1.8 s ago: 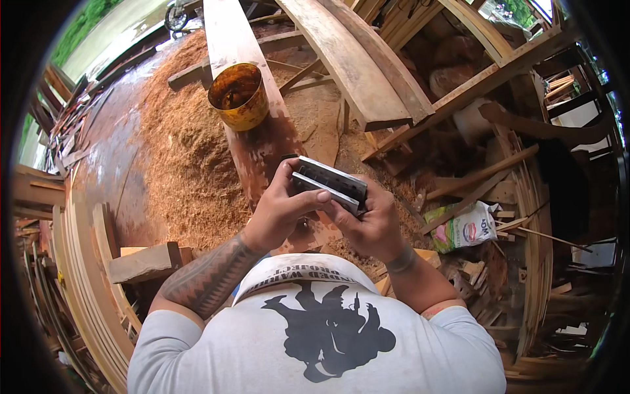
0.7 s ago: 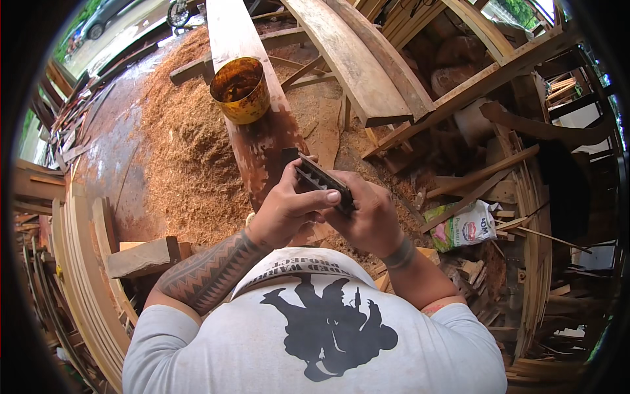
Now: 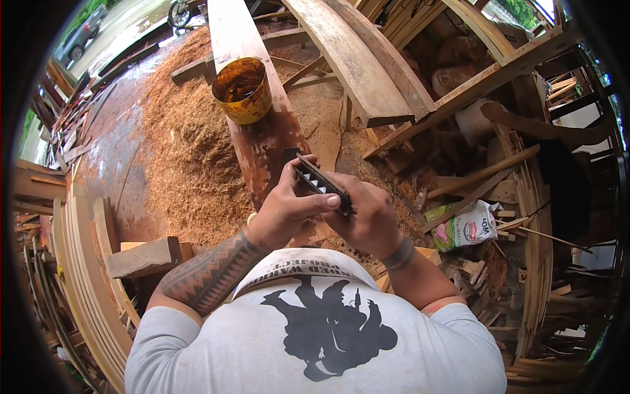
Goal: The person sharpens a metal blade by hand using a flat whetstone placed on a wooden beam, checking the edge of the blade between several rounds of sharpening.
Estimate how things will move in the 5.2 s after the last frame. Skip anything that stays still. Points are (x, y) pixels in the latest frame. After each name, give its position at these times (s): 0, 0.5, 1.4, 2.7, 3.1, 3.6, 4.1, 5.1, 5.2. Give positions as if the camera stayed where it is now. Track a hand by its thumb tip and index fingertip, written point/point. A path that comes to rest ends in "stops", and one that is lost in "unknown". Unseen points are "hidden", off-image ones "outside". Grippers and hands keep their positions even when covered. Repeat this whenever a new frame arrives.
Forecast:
metal blade in sharpening holder: (323, 183) (323, 185) (330, 181) (335, 172) (334, 175) (339, 175) (339, 182) (333, 182) (332, 182)
left hand: (329, 200)/(314, 160) (332, 212)/(314, 159) (326, 203)/(333, 182) (328, 214)/(348, 187) (331, 222)/(347, 197) (330, 225)/(353, 200) (330, 228)/(339, 193) (320, 193)/(289, 138) (322, 194)/(298, 145)
right hand: (320, 211)/(329, 173) (318, 211)/(326, 175) (325, 205)/(332, 177) (332, 201)/(337, 175) (333, 205)/(339, 176) (332, 207)/(345, 168) (332, 208)/(342, 171) (324, 211)/(339, 173) (323, 212)/(339, 173)

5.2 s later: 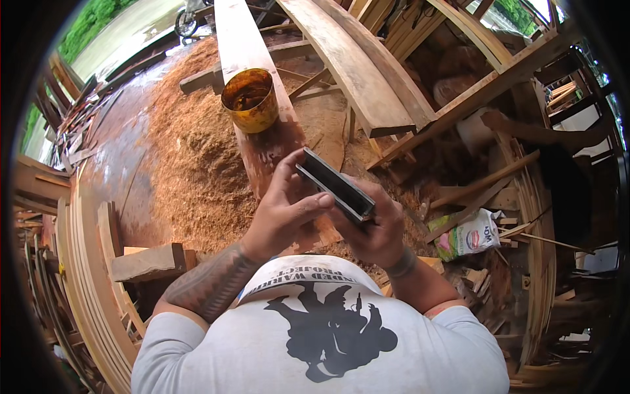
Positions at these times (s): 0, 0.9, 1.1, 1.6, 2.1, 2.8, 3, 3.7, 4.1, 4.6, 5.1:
metal blade in sharpening holder: (336, 184) (330, 189) (334, 190) (337, 186) (327, 193) (327, 195) (327, 194) (329, 200) (327, 195) (318, 204) (315, 208)
left hand: (326, 195)/(304, 150) (329, 202)/(309, 161) (304, 180)/(312, 162) (297, 170)/(311, 166) (287, 160)/(306, 173) (288, 162)/(304, 178) (275, 161)/(306, 172) (306, 174)/(312, 171) (286, 160)/(308, 163) (296, 198)/(308, 187) (294, 208)/(309, 192)
right hand: (327, 212)/(342, 176) (325, 217)/(336, 182) (327, 220)/(337, 184) (334, 215)/(339, 185) (326, 217)/(333, 184) (327, 219)/(332, 187) (326, 219)/(332, 185) (328, 217)/(333, 186) (331, 210)/(332, 184) (323, 213)/(321, 193) (325, 221)/(322, 197)

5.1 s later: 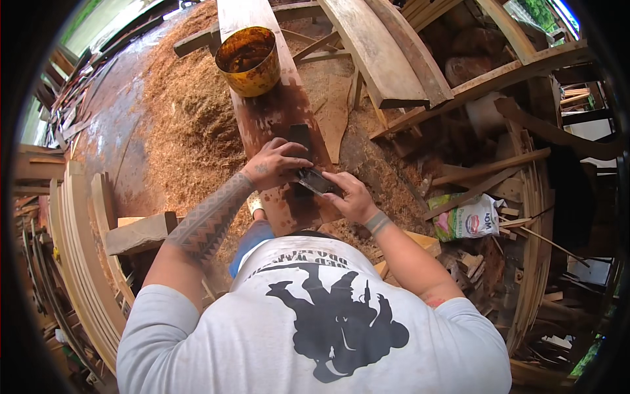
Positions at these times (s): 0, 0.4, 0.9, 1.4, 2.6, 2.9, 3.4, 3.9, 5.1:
metal blade in sharpening holder: (316, 181) (317, 185) (317, 194) (314, 174) (306, 181) (299, 171) (302, 175) (293, 169) (297, 173)
left hand: (292, 180)/(310, 164) (295, 186)/(308, 169) (299, 194)/(310, 175) (296, 180)/(308, 161) (289, 183)/(297, 163) (285, 176)/(292, 156) (283, 177)/(290, 157) (278, 175)/(283, 154) (279, 176)/(284, 155)
right hand: (326, 197)/(324, 171) (324, 205)/(321, 172) (323, 208)/(323, 177) (321, 195)/(321, 164) (311, 199)/(311, 167) (306, 191)/(305, 163) (307, 192)/(303, 165) (301, 188)/(298, 160) (302, 187)/(300, 160)

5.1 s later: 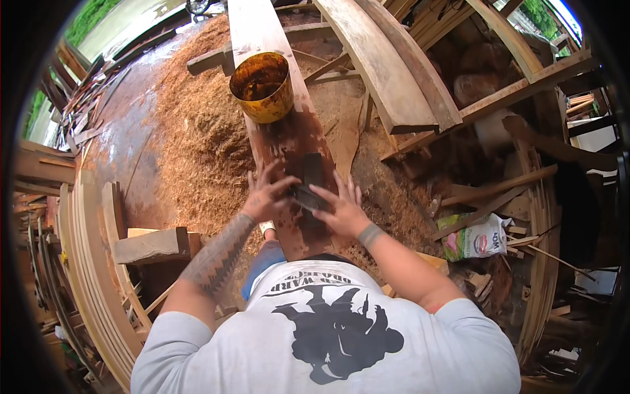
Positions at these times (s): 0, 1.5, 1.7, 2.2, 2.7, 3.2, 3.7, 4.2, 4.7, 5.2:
metal blade in sharpening holder: (309, 199) (313, 205) (306, 186) (320, 207) (322, 202) (327, 217) (327, 221) (322, 208) (315, 189) (312, 186)
left hand: (292, 201)/(296, 181) (295, 207)/(301, 187) (292, 193)/(298, 173) (303, 208)/(310, 189) (308, 204)/(318, 186) (312, 215)/(323, 197) (311, 216)/(324, 199) (307, 203)/(318, 187) (302, 190)/(313, 172) (298, 188)/(308, 170)
right hand: (313, 214)/(311, 187) (317, 219)/(317, 193) (314, 207)/(314, 181) (323, 222)/(325, 196) (327, 224)/(327, 191) (331, 232)/(332, 200) (331, 238)/(334, 204) (324, 226)/(328, 192) (318, 210)/(322, 178) (317, 209)/(319, 176)

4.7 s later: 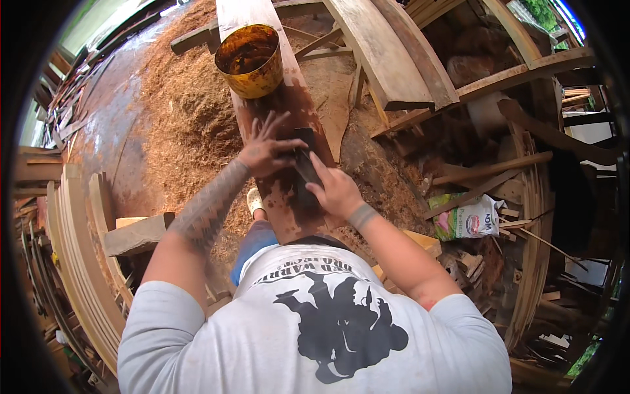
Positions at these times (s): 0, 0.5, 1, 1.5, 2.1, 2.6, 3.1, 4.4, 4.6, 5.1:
metal blade in sharpening holder: (307, 166) (303, 164) (304, 177) (314, 192) (301, 159) (298, 158) (305, 171) (320, 196) (315, 186) (326, 204)
left hand: (293, 168)/(304, 149) (289, 166)/(299, 147) (290, 178)/(299, 159) (296, 191)/(304, 172) (286, 165)/(292, 144) (282, 163)/(287, 141) (291, 174)/(298, 153) (303, 199)/(311, 180) (297, 189)/(305, 168) (307, 206)/(315, 186)
right hand: (311, 189)/(314, 154) (309, 188)/(311, 153) (314, 196)/(312, 163) (322, 204)/(318, 172) (310, 180)/(306, 148) (306, 177)/(303, 146) (317, 189)/(313, 157) (328, 211)/(324, 181) (323, 203)/(319, 172) (333, 221)/(330, 190)

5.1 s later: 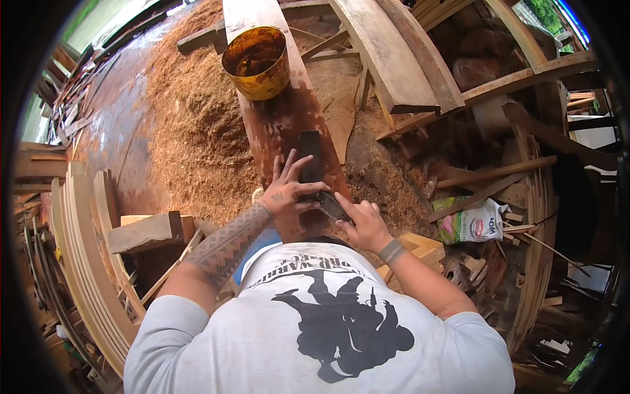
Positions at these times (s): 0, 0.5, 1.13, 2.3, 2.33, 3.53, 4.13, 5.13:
metal blade in sharpening holder: (332, 206) (320, 184) (318, 185) (323, 198) (323, 198) (319, 196) (332, 202) (303, 162)
left hand: (313, 207)/(321, 187) (301, 184)/(311, 165) (301, 190)/(310, 168) (303, 197)/(312, 176) (307, 202)/(315, 183) (301, 199)/(307, 178) (314, 205)/(320, 185) (288, 165)/(295, 145)
right hand: (339, 223)/(337, 191) (326, 203)/(326, 172) (326, 204)/(325, 172) (328, 211)/(327, 181) (331, 217)/(330, 187) (328, 212)/(325, 186) (340, 218)/(337, 192) (312, 180)/(313, 154)

